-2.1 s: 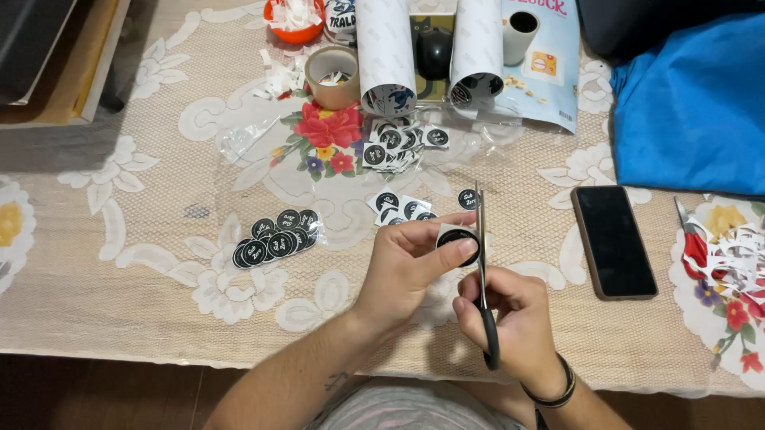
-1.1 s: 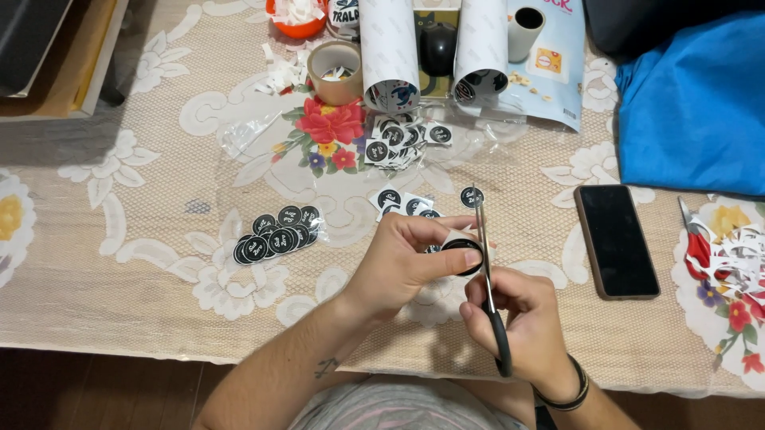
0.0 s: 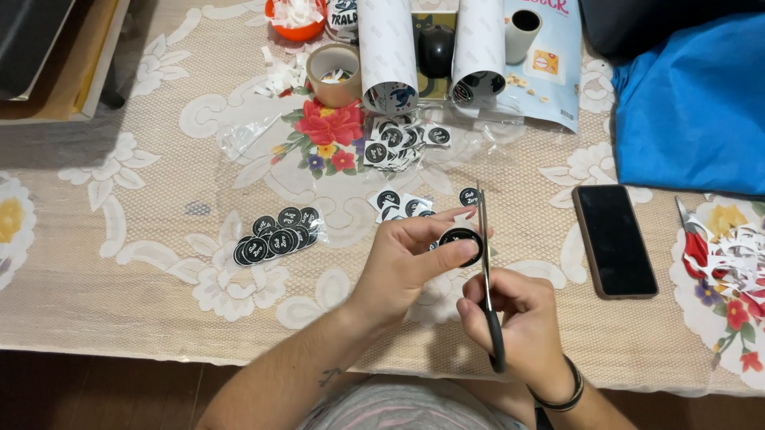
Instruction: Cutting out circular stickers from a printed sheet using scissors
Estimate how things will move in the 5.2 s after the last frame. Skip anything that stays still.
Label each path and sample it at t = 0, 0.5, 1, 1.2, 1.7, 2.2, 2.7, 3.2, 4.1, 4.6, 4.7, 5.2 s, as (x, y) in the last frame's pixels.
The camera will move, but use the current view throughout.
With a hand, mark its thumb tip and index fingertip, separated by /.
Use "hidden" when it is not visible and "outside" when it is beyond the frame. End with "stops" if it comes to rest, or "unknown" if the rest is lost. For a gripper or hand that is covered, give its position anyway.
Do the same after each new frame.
black-handled scissors: (486, 284) (487, 288) (490, 290) (492, 294) (494, 294) (491, 281) (494, 281) (496, 290) (496, 300) (491, 290) stops
left hand: (473, 248)/(478, 238) (474, 257)/(478, 249) (477, 259)/(478, 254) (477, 262)/(479, 251) (480, 261)/(481, 254) (477, 246)/(479, 244) (483, 251)/(483, 250) (483, 258)/(481, 258) (478, 264)/(477, 256) (474, 258)/(476, 254) (477, 260)/(474, 262) (478, 258)/(474, 262)
right hand: (459, 301)/(472, 311) (459, 303)/(476, 311) (463, 307)/(480, 318) (465, 311)/(483, 322) (468, 310)/(484, 323) (460, 297)/(476, 306) (462, 296)/(480, 305) (468, 306)/(483, 315) (469, 315)/(482, 329) (461, 306)/(479, 316) stops

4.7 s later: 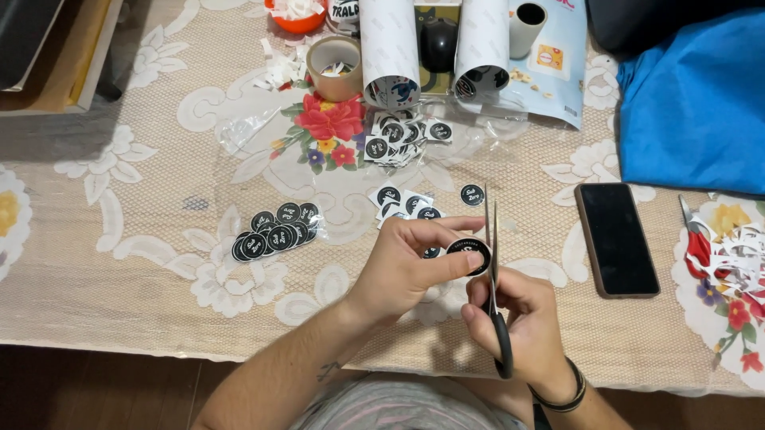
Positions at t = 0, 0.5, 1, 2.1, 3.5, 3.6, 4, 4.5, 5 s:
black-handled scissors: (494, 289) (494, 290) (498, 293) (505, 274) (481, 271) (481, 272) (484, 272) (493, 282) (495, 287)
round black sticker: (469, 257) (468, 257) (472, 255) (483, 241) (463, 234) (464, 234) (466, 237) (471, 248) (472, 254)
left hand: (479, 258)/(477, 260) (480, 256)/(476, 261) (484, 259)/(479, 256) (493, 245)/(480, 244) (475, 234)/(472, 244) (475, 234)/(472, 244) (477, 237)/(475, 243) (483, 249)/(468, 263) (488, 257)/(474, 273)
right hand: (462, 304)/(480, 312) (466, 305)/(483, 316) (471, 307)/(485, 318) (480, 287)/(495, 298) (448, 281)/(469, 292) (446, 281)/(469, 291) (451, 279)/(472, 294) (458, 295)/(477, 301) (462, 297)/(478, 303)

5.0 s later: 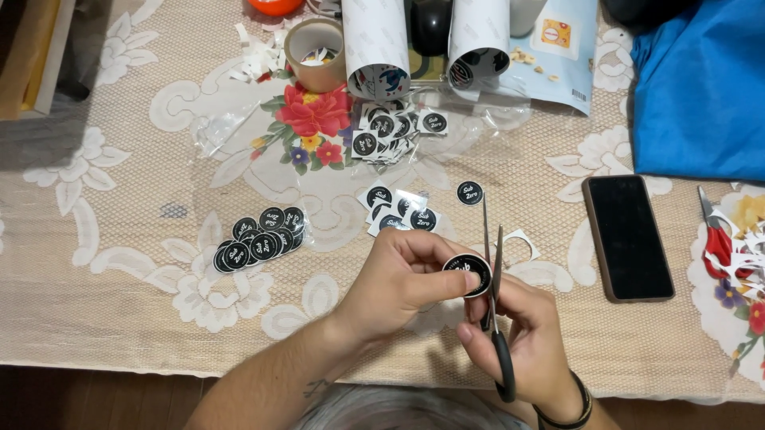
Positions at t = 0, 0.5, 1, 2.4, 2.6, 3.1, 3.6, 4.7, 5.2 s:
black-handled scissors: (493, 308) (574, 285) (508, 291) (409, 232) (411, 234) (434, 236) (514, 181) (479, 201) (486, 202)
round black sticker: (466, 276) (469, 212) (470, 196) stops
round black sticker on white square backing: (422, 220) (422, 220) (422, 220) (422, 220) (422, 220) (424, 220) (425, 219) (430, 199) (447, 212)
white ring-shaped paper offcut: (516, 247) (516, 247) (516, 247) (685, 239) hidden hidden hidden hidden hidden
left hand: (484, 280)/(469, 299) (476, 216)/(469, 209) (479, 187)/(476, 163) (402, 186)/(414, 197) (408, 189)/(418, 199) (436, 204)/(436, 203) (431, 241)/(426, 201) (422, 205)/(418, 198) (443, 229)/(438, 210)
right hand: (456, 320)/(475, 324) (533, 298)/(549, 286) (484, 343)/(501, 297) (699, 248)/(721, 241) (761, 259)/outside (430, 267)/(430, 227) (514, 194)/(497, 182) (455, 236)/(457, 197) (453, 226)/(464, 204)

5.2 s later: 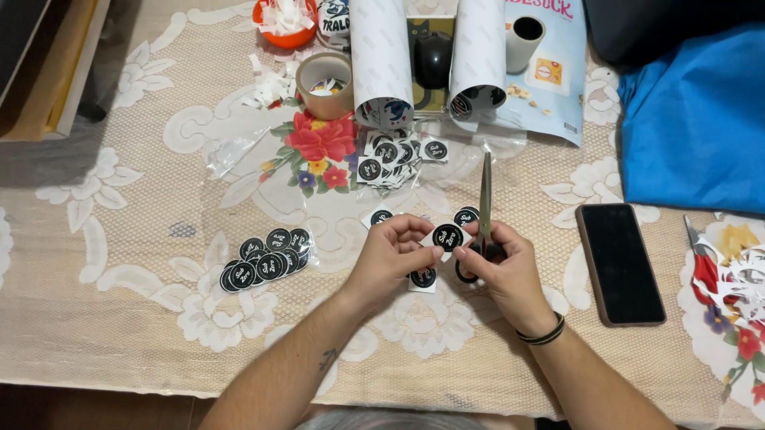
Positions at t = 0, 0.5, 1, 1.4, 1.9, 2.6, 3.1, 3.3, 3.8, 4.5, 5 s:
black-handled scissors: (484, 227) (477, 225) (472, 231) (466, 230) (457, 242) (484, 261) (491, 262) (495, 259) (499, 264) (504, 270) (502, 270)
round black sticker on white square backing: (447, 236) (437, 241) (436, 243) (428, 222) (464, 218) (466, 220) (474, 231) (474, 228) (479, 229) (490, 239) (490, 239)
left hand: (444, 253)/(438, 234) (440, 241)/(440, 239) (444, 242)/(443, 240) (430, 218)/(433, 221) (468, 217)/(463, 222) (474, 216)/(464, 225) (480, 226)/(468, 239) (479, 225)/(472, 232) (484, 225)/(471, 236) (495, 236)/(481, 247) (495, 236)/(482, 246)
right hand: (453, 250)/(463, 228) (462, 250)/(465, 215) (459, 256)/(456, 227) (492, 262)/(451, 226) (453, 281)/(461, 264) (471, 318)/(457, 266) (468, 309)/(466, 262) (469, 296)/(471, 273) (472, 306)/(474, 271) (473, 290)/(483, 283) (471, 287)/(484, 284)

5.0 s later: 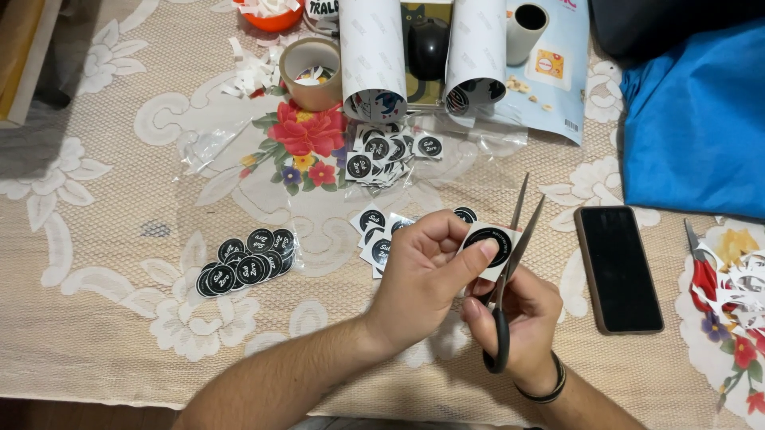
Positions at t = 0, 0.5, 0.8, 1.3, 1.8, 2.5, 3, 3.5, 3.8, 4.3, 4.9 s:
black-handled scissors: (500, 282) (500, 282) (503, 290) (504, 306) (505, 322) (502, 322) (501, 326) (504, 332) (505, 337) (508, 343) (509, 355)
round black sticker on white square backing: (488, 248) (486, 247) (485, 260) (480, 274) (480, 287) (480, 288) (477, 292) (477, 297) (481, 309) (480, 313) (476, 320)
left hand: (494, 247)/(479, 258) (492, 245)/(477, 254) (493, 256)/(476, 264) (487, 271)/(475, 277) (487, 283)/(458, 291) (490, 282)/(469, 293) (486, 288)/(462, 299) (486, 295)/(457, 298) (488, 310)/(467, 309) (487, 314)/(468, 313) (489, 323)/(469, 322)
right hand: (466, 300)/(479, 295) (466, 298)/(478, 299) (469, 312)/(480, 308) (465, 326)/(482, 326) (466, 343)/(485, 346) (461, 345)/(478, 342) (461, 345)/(479, 351) (467, 354)/(483, 354) (469, 358)/(484, 355) (473, 361)/(489, 364) (479, 370)/(492, 379)

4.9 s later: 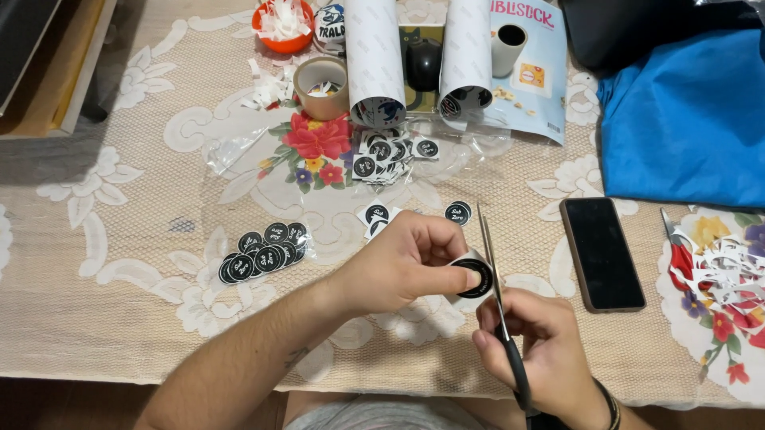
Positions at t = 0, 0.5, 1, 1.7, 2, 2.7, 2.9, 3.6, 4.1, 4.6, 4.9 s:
black-handled scissors: (501, 315) (500, 318) (489, 303) (491, 306) (492, 306) (493, 311) (492, 314) (494, 316) (490, 318) (486, 296) (485, 301)
round black sticker on white square backing: (470, 278) (466, 283) (468, 269) (471, 278) (470, 277) (467, 276) (467, 276) (467, 284) (462, 284) (466, 261) (462, 270)
left hand: (480, 280)/(464, 281) (477, 285)/(464, 283) (473, 269)/(477, 259) (482, 274)/(481, 291) (481, 274)/(490, 265) (479, 270)/(483, 263) (479, 271)/(484, 263) (478, 284)/(478, 275) (474, 285)/(476, 275) (469, 259)/(474, 254) (473, 267)/(473, 280)
right hand: (475, 329)/(487, 337) (476, 339)/(488, 346) (455, 321)/(471, 328) (456, 325)/(472, 323) (459, 325)/(473, 328) (460, 330)/(477, 337) (461, 330)/(478, 337) (464, 335)/(478, 337) (463, 336)/(476, 343) (453, 311)/(468, 321) (453, 319)/(466, 322)

